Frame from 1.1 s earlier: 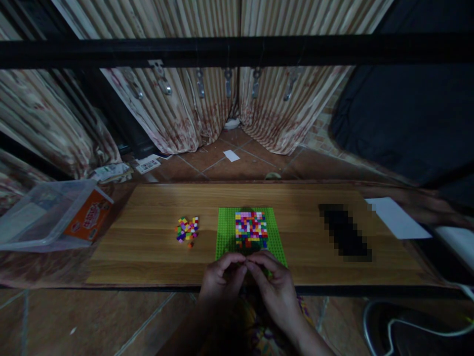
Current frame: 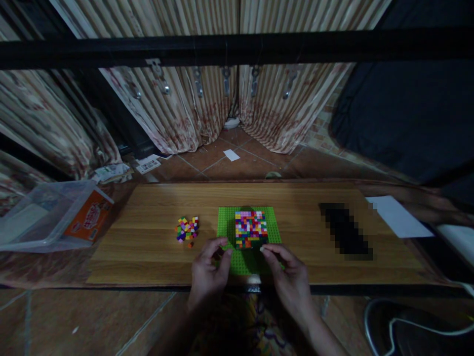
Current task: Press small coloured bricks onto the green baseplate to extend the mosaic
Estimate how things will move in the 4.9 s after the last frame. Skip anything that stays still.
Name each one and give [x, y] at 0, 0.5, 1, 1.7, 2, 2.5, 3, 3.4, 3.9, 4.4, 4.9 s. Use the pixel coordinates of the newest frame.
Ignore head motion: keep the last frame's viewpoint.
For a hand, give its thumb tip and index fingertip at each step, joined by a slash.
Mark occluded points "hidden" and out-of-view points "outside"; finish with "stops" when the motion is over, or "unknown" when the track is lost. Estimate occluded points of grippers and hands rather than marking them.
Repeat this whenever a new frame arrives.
small white brick: [261, 249] [267, 229] [265, 224] stops
left hand: [228, 251]/[227, 242] [234, 257]/[234, 238] [235, 258]/[236, 239] stops
right hand: [266, 252]/[261, 249] [271, 230]/[268, 230] [267, 227]/[267, 224] stops

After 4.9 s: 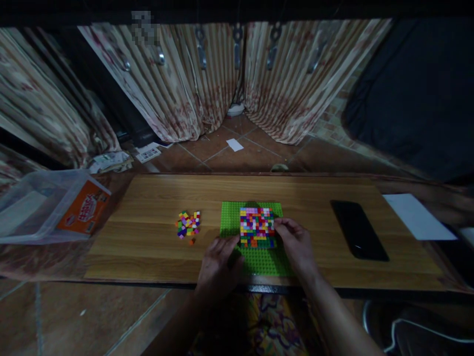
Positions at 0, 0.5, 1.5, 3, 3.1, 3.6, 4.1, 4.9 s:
small orange brick: [192, 242] [192, 242] [192, 240] hidden hidden [276, 233] [272, 227] [272, 222]
left hand: [239, 256]/[242, 238] [239, 256]/[241, 238] [215, 251]/[215, 241] [257, 279]/[257, 264] [258, 279]/[258, 264] [238, 252]/[238, 244] [231, 245]/[232, 239] [231, 245]/[234, 240]
right hand: [274, 223]/[273, 225] [275, 224]/[274, 227] [274, 226]/[273, 227] [261, 285]/[250, 277] [261, 283]/[250, 278] [282, 237]/[278, 233] [275, 229]/[273, 226] [273, 223]/[274, 221]

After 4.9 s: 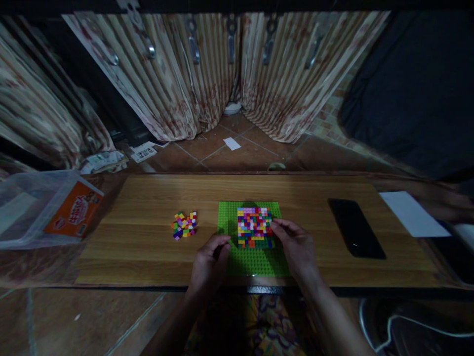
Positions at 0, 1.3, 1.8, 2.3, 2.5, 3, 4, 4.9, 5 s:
small magenta brick: hidden hidden [246, 244] [255, 251] [267, 240] [265, 228] [265, 227] [265, 219] hidden
left hand: [228, 246]/[231, 241] [192, 234]/[196, 232] [246, 251]/[247, 248] [256, 257]/[257, 251] [253, 253]/[253, 243] [234, 246]/[237, 236] [230, 246]/[235, 239] [233, 248]/[238, 230] [233, 248]/[238, 230]
right hand: [271, 223]/[272, 221] [280, 230]/[277, 229] [271, 250]/[266, 243] [261, 259]/[256, 254] [272, 244]/[268, 240] [269, 231]/[267, 228] [267, 227]/[271, 221] [266, 218]/[267, 213] [267, 218]/[268, 212]

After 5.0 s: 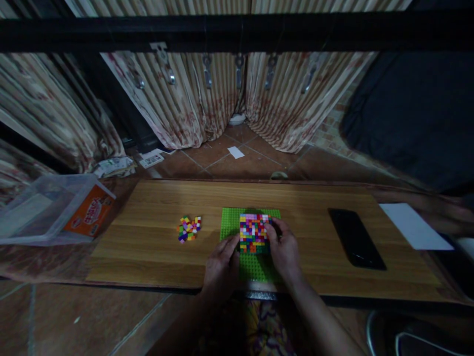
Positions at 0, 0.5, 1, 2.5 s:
left hand: [235, 252]/[241, 235] [236, 254]/[240, 233] [240, 257]/[242, 233] [187, 245]/[191, 234]
right hand: [269, 224]/[270, 219] [281, 211]/[273, 206] [260, 213]/[254, 210] [303, 231]/[298, 226]

